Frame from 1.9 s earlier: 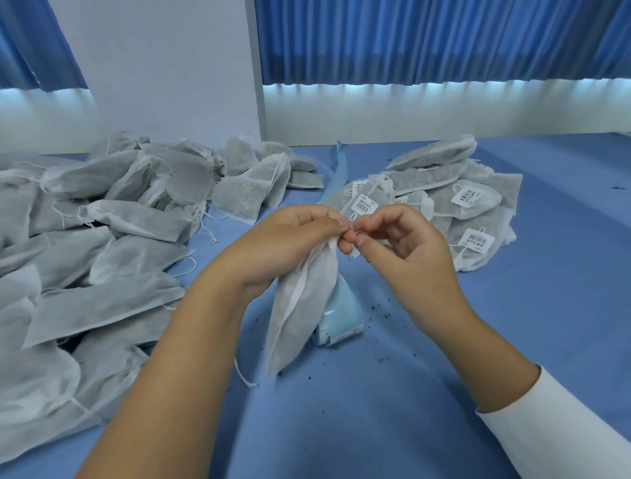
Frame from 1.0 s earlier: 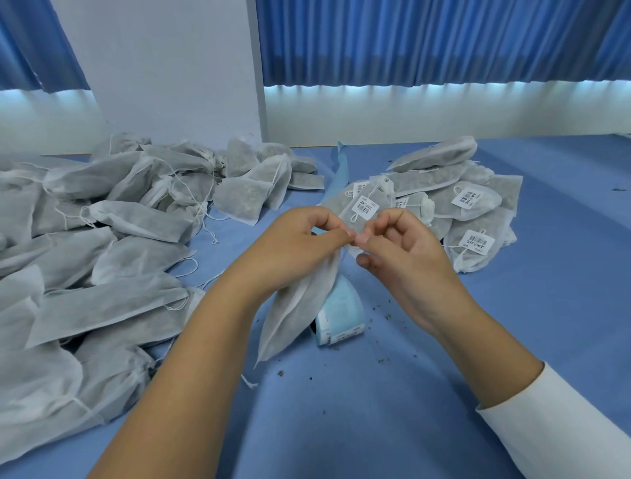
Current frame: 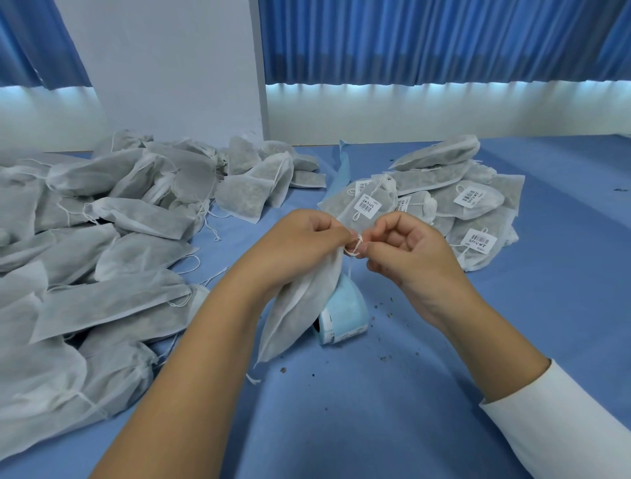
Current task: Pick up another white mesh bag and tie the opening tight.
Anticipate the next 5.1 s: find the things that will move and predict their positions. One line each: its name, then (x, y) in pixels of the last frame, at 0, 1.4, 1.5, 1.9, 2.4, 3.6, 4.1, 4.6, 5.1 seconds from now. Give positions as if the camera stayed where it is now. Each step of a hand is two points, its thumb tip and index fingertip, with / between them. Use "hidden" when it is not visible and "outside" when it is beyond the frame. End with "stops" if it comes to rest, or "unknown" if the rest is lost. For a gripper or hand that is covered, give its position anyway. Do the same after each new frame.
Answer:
left hand: (353, 232)/(354, 248) (357, 220)/(359, 235) (356, 218)/(358, 234) (354, 218)/(358, 234) (359, 229)/(367, 244) (353, 220)/(358, 239) (356, 222)/(360, 239) (357, 222)/(360, 235) (362, 220)/(360, 236)
right hand: (354, 251)/(372, 236) (355, 236)/(359, 237) (357, 234)/(360, 233) (360, 236)/(358, 235) (366, 234)/(362, 234) (361, 232)/(354, 238) (362, 233)/(360, 236) (365, 234)/(359, 230) (360, 236)/(360, 229)

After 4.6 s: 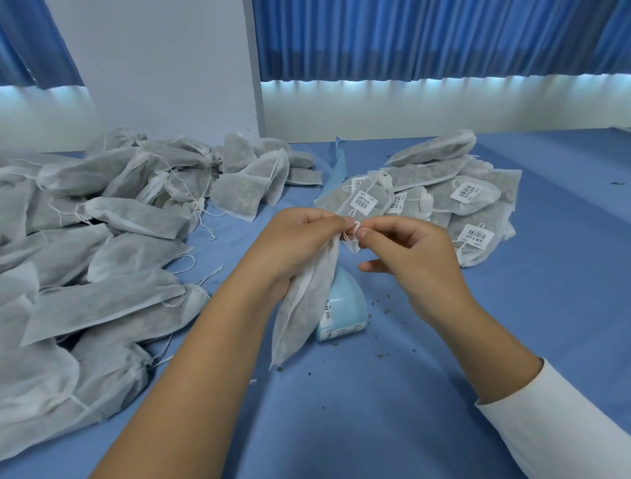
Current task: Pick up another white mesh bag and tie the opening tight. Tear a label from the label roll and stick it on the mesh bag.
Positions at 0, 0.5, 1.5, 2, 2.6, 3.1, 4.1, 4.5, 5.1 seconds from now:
white mesh bag: (305, 300) (306, 300) (302, 304) (308, 309) (312, 305) (301, 265) (340, 232) (335, 228) (330, 220)
left hand: (352, 219)/(356, 232) (357, 217)/(355, 233) (344, 232)/(343, 242) (356, 230)/(358, 241) (337, 206)/(356, 216) (310, 195)/(304, 177) (336, 195)/(338, 207) (330, 193)/(323, 209) (323, 189)/(313, 216)
right hand: (360, 231)/(354, 227) (355, 233)/(355, 226) (367, 224)/(361, 224) (395, 214)/(390, 215) (411, 199)/(409, 201) (364, 220)/(363, 223) (366, 211)/(361, 212) (355, 223)/(351, 220) (361, 230)/(348, 219)

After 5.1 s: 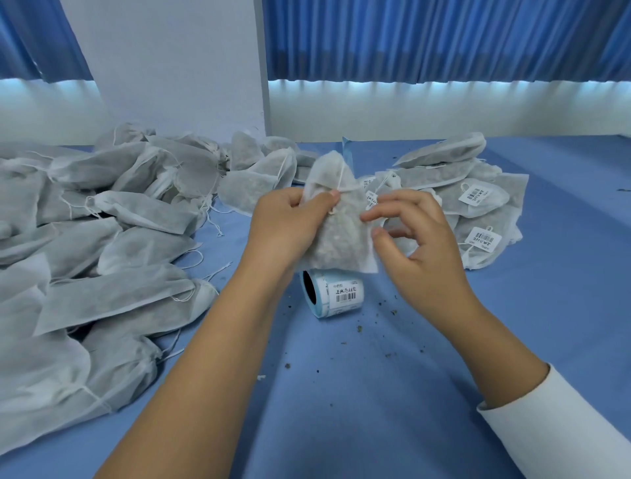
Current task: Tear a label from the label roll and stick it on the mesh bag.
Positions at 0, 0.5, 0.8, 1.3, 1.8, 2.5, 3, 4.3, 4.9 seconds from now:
white mesh bag: (340, 219) (321, 217) (317, 221) (320, 223) (324, 225) (320, 227) (326, 226) (365, 252) (376, 247)
white barcode label: (344, 292) (336, 284) (336, 281) (334, 280) (336, 280) (338, 278) (372, 222) (382, 224) (381, 217)
left hand: (335, 188)/(324, 215) (303, 194)/(315, 206) (298, 199)/(306, 215) (297, 200)/(300, 221) (300, 200)/(303, 223) (298, 203)/(305, 224) (303, 199)/(306, 220) (379, 250)/(376, 229) (367, 204)/(379, 221)
right hand: (372, 229)/(360, 218) (343, 278)/(334, 258) (338, 280)/(332, 255) (335, 283)/(333, 265) (344, 273)/(339, 267) (349, 271)/(351, 266) (385, 228)/(391, 229) (389, 220)/(410, 208) (387, 210)/(374, 218)

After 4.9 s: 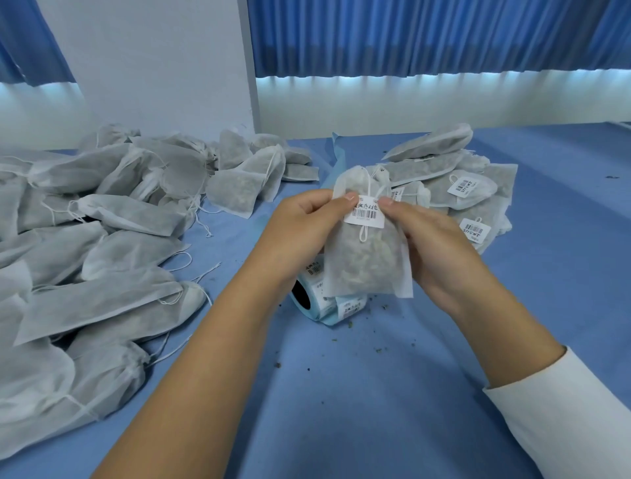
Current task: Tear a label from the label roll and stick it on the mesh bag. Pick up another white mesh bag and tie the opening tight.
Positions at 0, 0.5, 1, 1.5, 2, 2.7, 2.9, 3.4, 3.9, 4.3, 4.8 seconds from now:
white mesh bag: (367, 242) (371, 240) (349, 230) (510, 163) (548, 215) stops
white mesh bag: (235, 192) (235, 192) (235, 192) (235, 192) (235, 192) (235, 192) (229, 186) (250, 134) (317, 178) (312, 220) (310, 222)
white barcode label: (366, 211) (367, 207) (332, 202) hidden hidden hidden hidden hidden hidden hidden hidden
left hand: (353, 199)/(365, 216) (360, 213)/(355, 220) (311, 186)/(316, 216) (294, 199)/(304, 202) (241, 225)/(243, 222) (247, 227)/(255, 209) (243, 225)/(237, 206) (225, 155)/(225, 141) (274, 192)/(273, 181) (279, 186)/(264, 163) (326, 231)/(332, 205)
right hand: (374, 205)/(361, 213) (370, 212)/(362, 210) (372, 225)/(374, 221) (387, 205)/(391, 176) (350, 236)/(333, 235) (352, 239)/(331, 244) (351, 240)/(331, 245) (351, 236)/(339, 235) (353, 215)/(354, 189) (356, 215)/(342, 209) (342, 233)/(331, 225)

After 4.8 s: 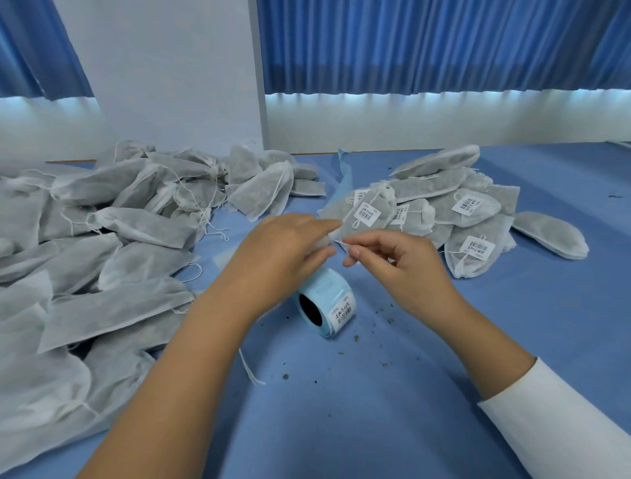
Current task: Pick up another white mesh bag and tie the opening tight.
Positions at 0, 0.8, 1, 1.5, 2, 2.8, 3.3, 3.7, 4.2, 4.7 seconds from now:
white mesh bag: (320, 239) (293, 310) (288, 329) (303, 321) (317, 318) (303, 320) (302, 321) (309, 325) (310, 322) (320, 315)
left hand: (335, 247)/(340, 222) (337, 229)/(345, 226) (346, 275)/(348, 291) (333, 236)/(340, 259) (343, 239)/(348, 259) (343, 241)/(343, 255) (339, 242)/(340, 257) (351, 246)/(348, 262) (348, 243)/(352, 250) (344, 226)/(355, 243)
right hand: (350, 249)/(339, 241) (347, 255)/(344, 257) (364, 240)/(363, 239) (370, 240)/(371, 229) (349, 253)/(367, 242) (352, 255)/(371, 241) (346, 260)/(367, 250) (350, 256)/(371, 247) (349, 247)/(347, 244) (363, 241)/(354, 244)

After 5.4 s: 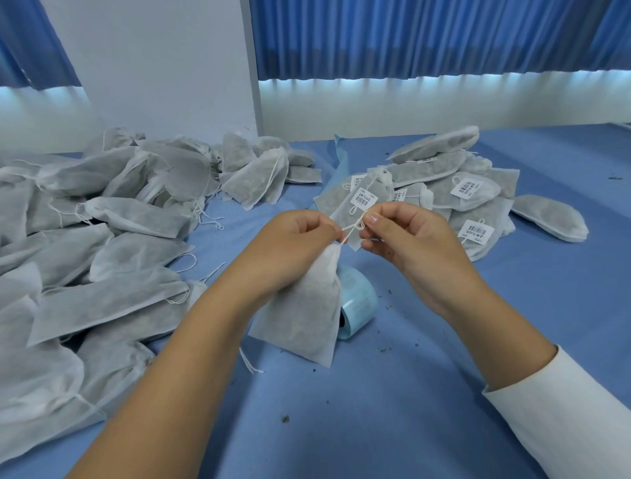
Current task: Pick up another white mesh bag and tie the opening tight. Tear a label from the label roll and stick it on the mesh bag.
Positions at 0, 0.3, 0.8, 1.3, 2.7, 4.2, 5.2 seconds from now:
white mesh bag: (304, 309) (316, 317) (338, 323) (314, 304) (324, 248) (322, 209) (312, 220)
light blue label roll: (357, 305) (357, 305) (357, 305) (357, 305) (357, 305) (326, 288) (321, 283)
left hand: (338, 228)/(350, 242) (350, 229)/(351, 242) (362, 234)/(363, 247) (325, 214)/(345, 226) (300, 178)/(299, 210) (288, 187)/(303, 204) (281, 204)/(297, 222)
right hand: (366, 217)/(361, 218) (381, 211)/(378, 213) (391, 204)/(388, 207) (389, 196)/(390, 201) (330, 246)/(328, 246) (328, 262)/(342, 250) (341, 273)/(332, 253)

